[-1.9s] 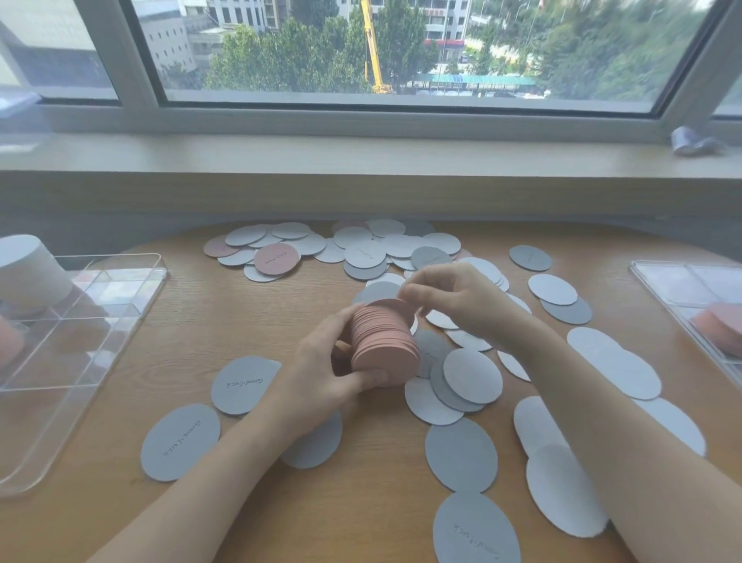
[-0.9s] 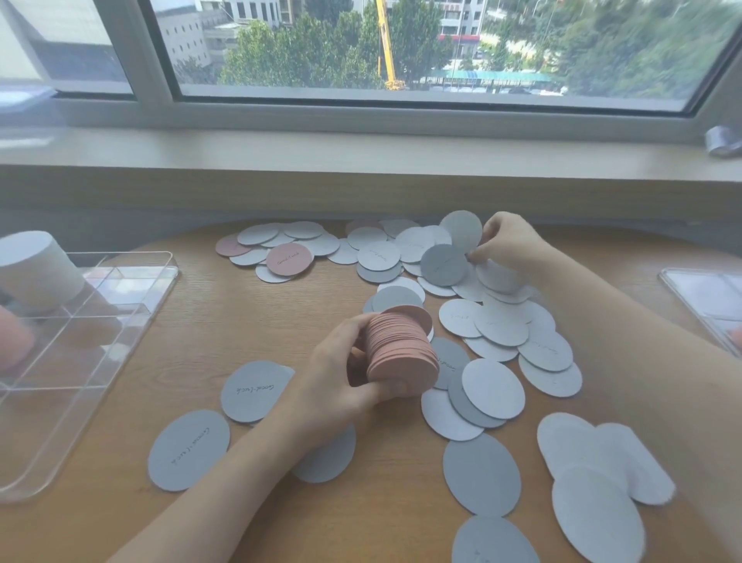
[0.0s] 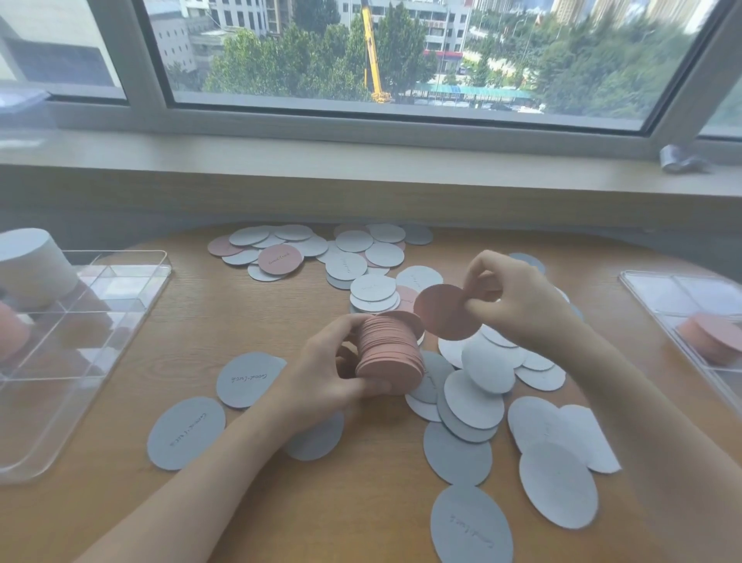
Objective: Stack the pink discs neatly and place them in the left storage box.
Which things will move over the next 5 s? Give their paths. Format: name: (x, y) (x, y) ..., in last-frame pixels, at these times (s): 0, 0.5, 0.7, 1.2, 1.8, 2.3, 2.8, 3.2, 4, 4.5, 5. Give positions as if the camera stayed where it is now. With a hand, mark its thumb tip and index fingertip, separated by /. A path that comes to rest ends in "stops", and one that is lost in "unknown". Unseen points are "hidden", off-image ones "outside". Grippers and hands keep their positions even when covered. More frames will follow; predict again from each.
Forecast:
stack of pink discs: (388, 353) (387, 349) (378, 345) (386, 353) (378, 347) (360, 334) (358, 332) (359, 328) (361, 327) (341, 337) (340, 339)
pink disc: (448, 311) (388, 311) hidden hidden hidden hidden hidden hidden hidden hidden hidden
pink disc: (405, 300) (405, 300) (405, 300) (405, 300) (397, 295) (372, 294) hidden hidden hidden hidden hidden
pink disc with writing: (279, 259) (279, 259) (279, 259) (279, 259) (279, 259) (279, 259) (279, 259) (279, 259) (277, 252) (316, 320) hidden
left hand: (390, 385)/(384, 324) (394, 381)/(368, 299) (396, 380)/(357, 292) (402, 388)/(379, 316) (392, 382)/(371, 315) (376, 362)/(351, 293) (370, 364)/(323, 285) (314, 303)/(323, 267) (262, 240)/(270, 247) (303, 317)/(320, 311) (336, 364)/(333, 305)
right hand: (474, 304)/(467, 293) (406, 321)/(385, 299) (384, 333)/(382, 289) (416, 280)/(417, 284) (407, 301)/(415, 288) (391, 293)/(372, 282) (340, 361)/(346, 295) (343, 357)/(350, 296) (342, 362)/(351, 283) (320, 379)/(330, 296) (350, 367)/(342, 292)

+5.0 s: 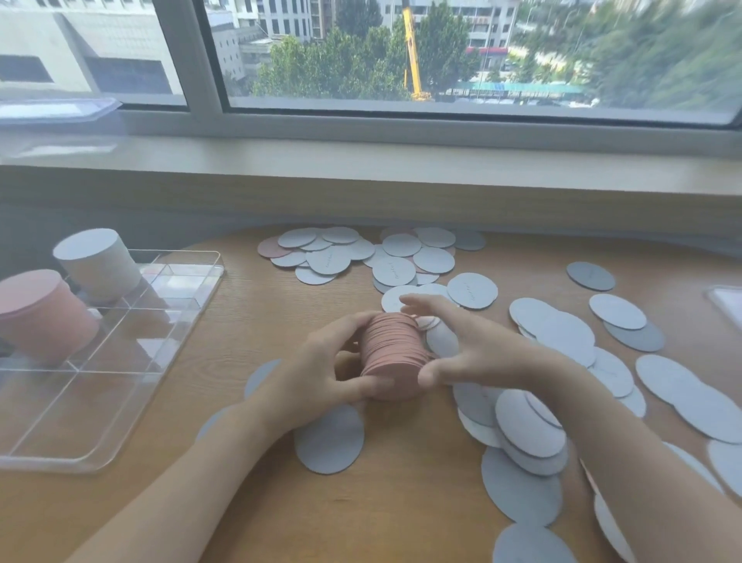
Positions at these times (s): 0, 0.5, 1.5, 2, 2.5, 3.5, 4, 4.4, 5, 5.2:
stack of pink discs: (393, 354) (383, 356) (381, 354) (381, 350) (380, 348) (380, 348) (376, 344) (368, 340) (375, 342) (369, 333)
pink disc: (424, 270) (418, 263) (415, 289) (389, 310) hidden hidden hidden hidden hidden hidden
pink disc: hidden hidden hidden (430, 253) (432, 255) (409, 283) (392, 304) hidden hidden hidden
left hand: (389, 380)/(386, 317) (382, 383)/(377, 323) (384, 379)/(379, 322) (384, 368)/(382, 304) (378, 370)/(375, 314) (380, 368)/(374, 314) (382, 361)/(374, 304) (383, 380)/(357, 289) (386, 373)/(359, 298) (387, 364)/(353, 293)
right hand: (406, 386)/(395, 303) (412, 270)/(415, 253) (427, 273)/(427, 275) (405, 301)/(397, 311) (445, 256)/(442, 258) (460, 246)/(463, 253) (421, 291)/(402, 288) (377, 343)/(375, 293) (390, 253)/(390, 252) (395, 227)/(408, 225)

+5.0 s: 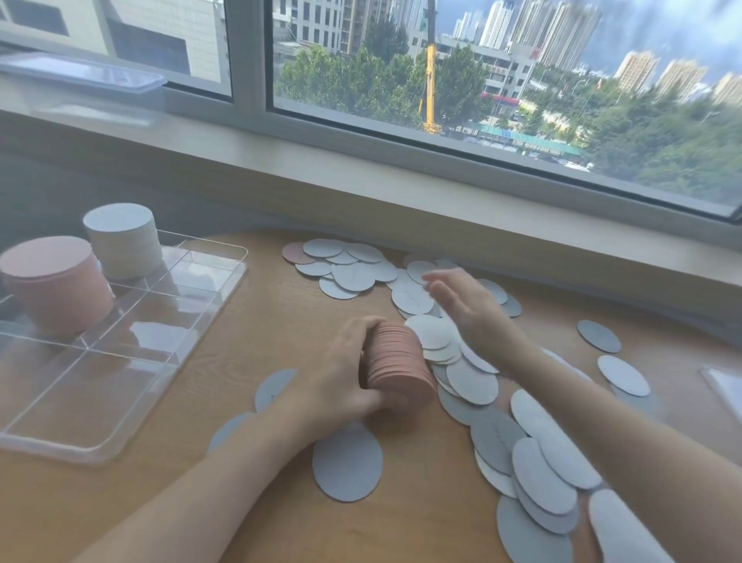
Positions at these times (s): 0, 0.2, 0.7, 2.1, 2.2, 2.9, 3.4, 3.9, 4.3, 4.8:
stack of pink discs: (398, 368) (394, 358) (390, 355) (386, 353) (388, 350) (390, 351) (391, 352) (393, 356) (395, 350) (396, 348)
pink disc: (298, 253) (298, 253) (298, 253) (298, 253) (298, 253) (306, 261) (295, 266) (352, 307) (385, 320) (386, 318)
left hand: (405, 401)/(387, 321) (409, 392)/(382, 316) (405, 390)/(382, 314) (390, 400)/(374, 297) (373, 398)/(367, 303) (318, 261)/(307, 238) (292, 251)/(306, 255) (336, 288)/(355, 290) (369, 280)/(381, 283) (359, 276)/(351, 254)
right hand: (427, 283)/(421, 281) (421, 256)/(432, 255) (413, 255)/(420, 261) (369, 376)/(388, 306) (370, 374)/(387, 309) (367, 374)/(384, 310) (369, 376)/(387, 309) (371, 382)/(389, 313) (372, 379)/(398, 309) (373, 379)/(396, 311)

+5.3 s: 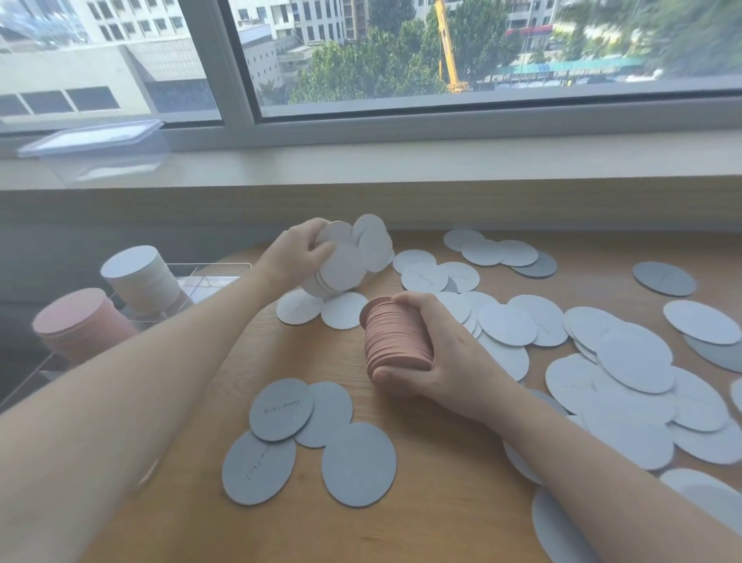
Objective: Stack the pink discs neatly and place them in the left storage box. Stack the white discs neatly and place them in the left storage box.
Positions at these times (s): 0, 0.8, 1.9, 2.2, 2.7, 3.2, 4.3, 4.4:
stack of pink discs: (398, 342) (394, 350) (408, 410) (401, 408) (151, 340) (135, 347) (135, 403) (135, 403)
bunch of white discs: (350, 254) (354, 289) stops
left hand: (332, 245)/(339, 239) (406, 380)/(383, 299) (413, 421)/(384, 327) (402, 414)/(383, 320) (190, 311)/(179, 272) (140, 313)/(153, 332) outside outside
right hand: (377, 374)/(393, 297) (375, 383)/(392, 297) (400, 429)/(428, 320) (415, 416)/(425, 320) (214, 315)/(225, 298) (177, 307)/(209, 322) (639, 524)/(607, 498) (673, 551)/(640, 521)

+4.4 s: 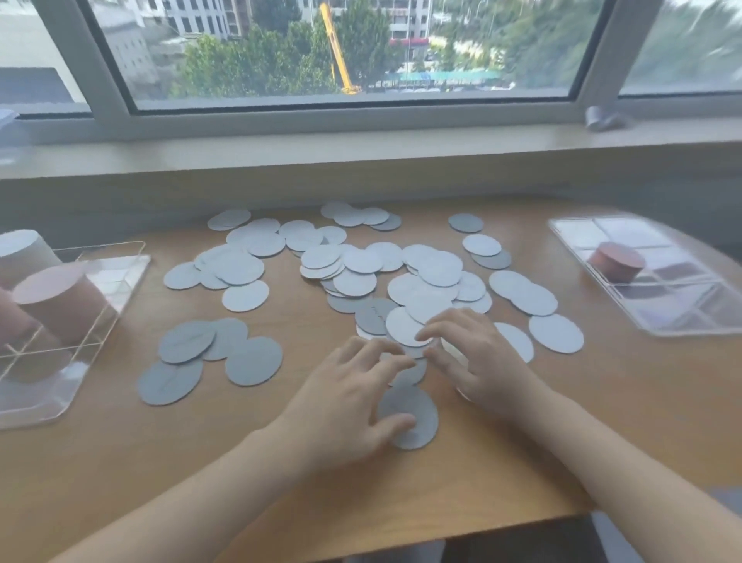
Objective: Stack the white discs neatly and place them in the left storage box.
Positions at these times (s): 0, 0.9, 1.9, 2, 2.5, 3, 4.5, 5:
stack of white discs: hidden (469, 368) (416, 325) (415, 323) (427, 344) (419, 333) (376, 292) (387, 299)
white disc: (407, 326) hidden hidden hidden hidden hidden (409, 324) (428, 294)
left hand: (416, 419)/(413, 364) (422, 347)/(431, 342) (404, 333)/(408, 328) (404, 331)/(409, 325) (419, 347)/(423, 338) (409, 339)/(414, 334) (370, 297)/(372, 296) (379, 304)/(381, 299)
right hand: (427, 343)/(420, 340) (472, 392)/(484, 332) (461, 355)/(461, 324) (453, 365)/(460, 331) (464, 350)/(463, 330) (468, 369)/(460, 341) (406, 337)/(402, 298) (448, 290)/(435, 279)

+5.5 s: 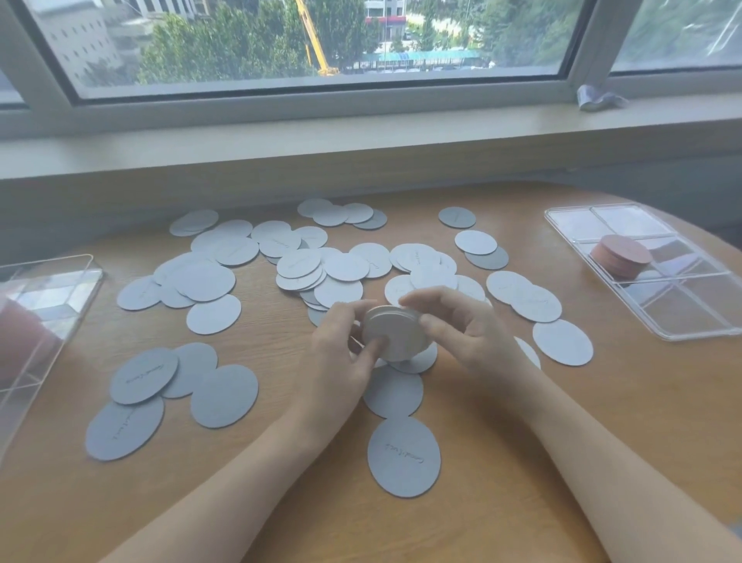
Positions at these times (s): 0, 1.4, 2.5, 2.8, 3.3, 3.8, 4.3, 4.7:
stack of white discs: (391, 332) (423, 323) (386, 332) stops
white disc: (434, 275) (434, 275) (434, 275) (431, 278) (437, 282) (394, 337) hidden hidden
white disc: hidden hidden (430, 300) (430, 300) (430, 300) (430, 300) (406, 292) (431, 281)
left hand: (385, 340)/(385, 313) (339, 305)/(343, 310) (380, 340)/(385, 311) (379, 342)/(371, 331) (379, 342)/(376, 326) (378, 341)/(379, 316) (377, 340)/(375, 328) (377, 339)/(375, 323)
right hand: (425, 320)/(406, 304) (433, 332)/(418, 301) (388, 343)/(378, 303) (420, 316)/(428, 274) (454, 274)/(450, 276) (409, 309)/(391, 318) (415, 308)/(414, 296) (458, 271)/(445, 271)

